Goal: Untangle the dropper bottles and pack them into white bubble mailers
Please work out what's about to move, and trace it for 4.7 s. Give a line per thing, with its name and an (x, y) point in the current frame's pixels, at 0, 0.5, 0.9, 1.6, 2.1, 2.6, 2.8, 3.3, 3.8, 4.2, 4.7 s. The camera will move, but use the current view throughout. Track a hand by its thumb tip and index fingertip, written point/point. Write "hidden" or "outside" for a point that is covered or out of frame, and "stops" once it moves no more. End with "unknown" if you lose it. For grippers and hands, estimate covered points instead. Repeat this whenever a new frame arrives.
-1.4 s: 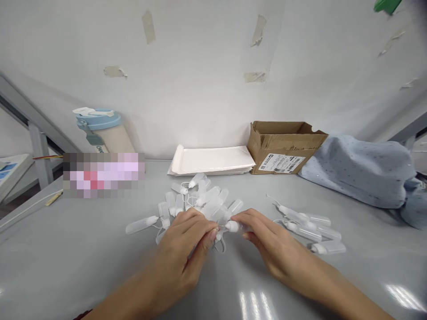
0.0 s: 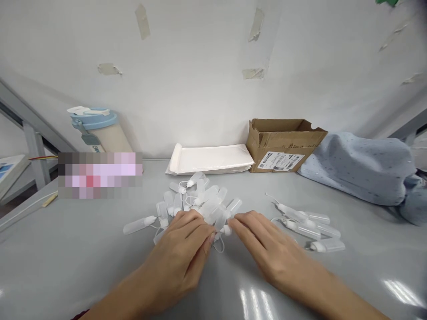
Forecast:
translucent dropper bottle with tethered cap: (231, 230) (230, 228) (229, 231) (229, 230) (232, 234) (232, 233) (233, 235) (237, 240) (181, 175) (193, 182) (193, 182)
translucent dropper bottle with tethered cap: (292, 212) (292, 212) (292, 212) (292, 212) (292, 212) (292, 212) (292, 212) (292, 212) (287, 207) (284, 204) (281, 200)
left hand: (208, 237)/(215, 248) (207, 230)/(216, 231) (211, 234)/(217, 247) (210, 227)/(212, 246) (211, 233)/(220, 242) (212, 228)/(212, 240) (211, 229)/(213, 244) (212, 227)/(213, 242) (161, 198)/(166, 198) (192, 209)/(190, 218) (200, 219)/(200, 228)
right hand: (253, 236)/(228, 233) (250, 235)/(226, 225) (249, 237)/(226, 232) (251, 235)/(227, 226) (249, 245)/(224, 231) (247, 241)/(224, 230) (242, 242)/(223, 232) (231, 243)/(219, 236) (259, 198)/(258, 188) (279, 191)/(280, 198) (276, 202)/(276, 203)

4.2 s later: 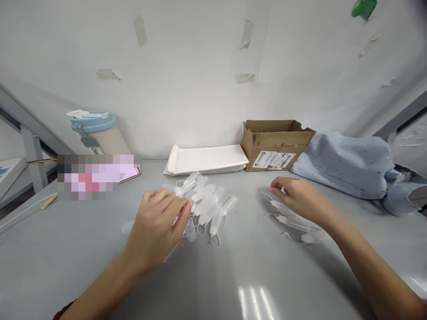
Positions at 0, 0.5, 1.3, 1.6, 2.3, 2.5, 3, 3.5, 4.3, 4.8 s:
translucent dropper bottle with tethered cap: (277, 199) (274, 196) (238, 231) (238, 232) (234, 237) (234, 236) (235, 232) (237, 229) (235, 235) (231, 223)
left hand: (189, 205)/(188, 214) (198, 214)/(197, 223) (204, 224)/(214, 223) (203, 221)/(213, 216) (210, 228)/(221, 231) (209, 228)/(222, 230) (208, 229)/(224, 232) (207, 227)/(215, 230) (209, 235)/(222, 238) (210, 228)/(216, 230)
right hand: (272, 188)/(274, 194) (270, 198)/(270, 199) (242, 238)/(238, 237) (240, 239)/(236, 238) (236, 244)/(227, 239) (234, 240)/(226, 236) (233, 239)/(223, 235) (238, 235)/(222, 227) (240, 244)/(222, 229) (246, 225)/(229, 221)

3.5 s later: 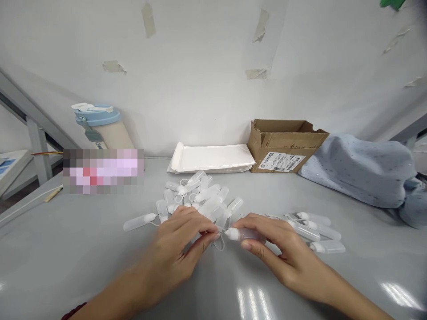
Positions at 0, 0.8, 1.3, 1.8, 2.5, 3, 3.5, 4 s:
translucent dropper bottle with tethered cap: (244, 235) (241, 241) (237, 228) (239, 226) (198, 188) stops
translucent dropper bottle with tethered cap: (327, 231) (327, 231) (327, 231) (327, 231) hidden hidden (293, 220) (263, 251)
left hand: (212, 231)/(221, 235) (214, 239)/(228, 244) (214, 231)/(221, 234) (208, 230)/(219, 235) (187, 197)/(185, 200) (222, 252)/(231, 265) (220, 249)/(227, 259) (217, 238)/(229, 223)
right hand: (244, 241)/(228, 231) (246, 251)/(228, 234) (253, 230)/(235, 225) (249, 221)/(242, 216) (276, 193)/(276, 187) (296, 210)/(297, 213) (294, 223)/(288, 223) (262, 253)/(254, 254)

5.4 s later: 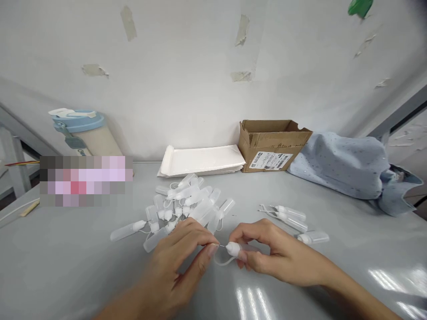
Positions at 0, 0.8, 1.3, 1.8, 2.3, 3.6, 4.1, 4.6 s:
translucent dropper bottle with tethered cap: (243, 252) (243, 248) (239, 243) (235, 229) (234, 233) (233, 233) (235, 230) (234, 229)
left hand: (210, 248)/(220, 256) (211, 247)/(222, 254) (209, 243)/(218, 244) (202, 236)/(208, 239) (206, 239)/(213, 245) (206, 237)/(216, 244) (202, 234)/(210, 237) (202, 230)/(211, 233)
right hand: (239, 258)/(230, 260) (239, 252)/(227, 253) (235, 250)/(220, 245) (236, 235)/(227, 226) (237, 238)/(228, 230) (232, 237)/(226, 243) (234, 235)/(224, 236) (233, 233)/(230, 242)

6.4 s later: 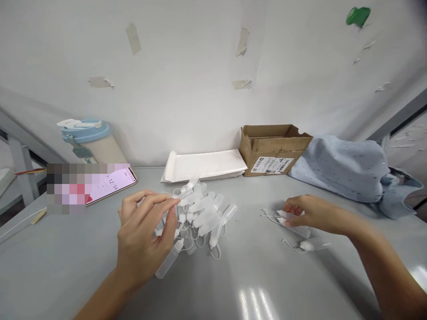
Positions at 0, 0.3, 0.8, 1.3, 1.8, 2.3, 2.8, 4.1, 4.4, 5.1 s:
translucent dropper bottle with tethered cap: (289, 215) (278, 208) (237, 228) (241, 225) (232, 235) (232, 237) (229, 244) (230, 237) (229, 241) (226, 228)
left hand: (173, 207)/(183, 205) (186, 215)/(196, 210) (210, 236)/(216, 229) (207, 232)/(213, 234) (209, 232)/(217, 236) (210, 234)/(218, 238) (210, 241)/(221, 247) (209, 239)/(219, 236) (208, 239)/(217, 243) (201, 232)/(210, 235)
right hand: (285, 220)/(286, 217) (270, 211)/(273, 218) (234, 233)/(227, 224) (235, 229)/(232, 222) (229, 241)/(221, 237) (230, 245)/(222, 242) (231, 251)/(227, 252) (230, 244)/(222, 238) (230, 245)/(220, 241) (233, 239)/(227, 216)

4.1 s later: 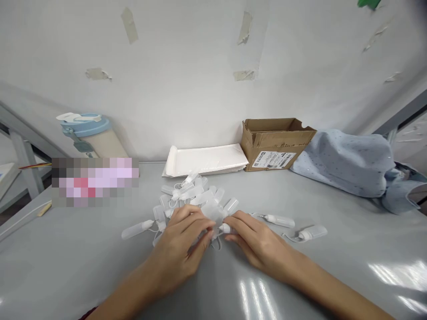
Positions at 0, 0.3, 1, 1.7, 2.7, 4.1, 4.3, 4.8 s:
translucent dropper bottle with tethered cap: (230, 229) (229, 233) (226, 221) (191, 193) stops
translucent dropper bottle with tethered cap: (280, 220) (280, 220) (280, 220) (276, 214) (241, 239) (231, 242) stops
left hand: (210, 232)/(219, 229) (209, 232)/(218, 235) (202, 225)/(210, 227) (184, 202)/(187, 197) (212, 232)/(221, 232) (212, 239)/(225, 244) (215, 237)/(224, 232) (215, 239)/(225, 243)
right hand: (230, 236)/(222, 231) (230, 237)/(221, 234) (233, 232)/(227, 210) (271, 214)/(272, 218) (239, 244)/(231, 244) (235, 250)/(222, 251) (236, 247)/(217, 239) (236, 250)/(216, 239)

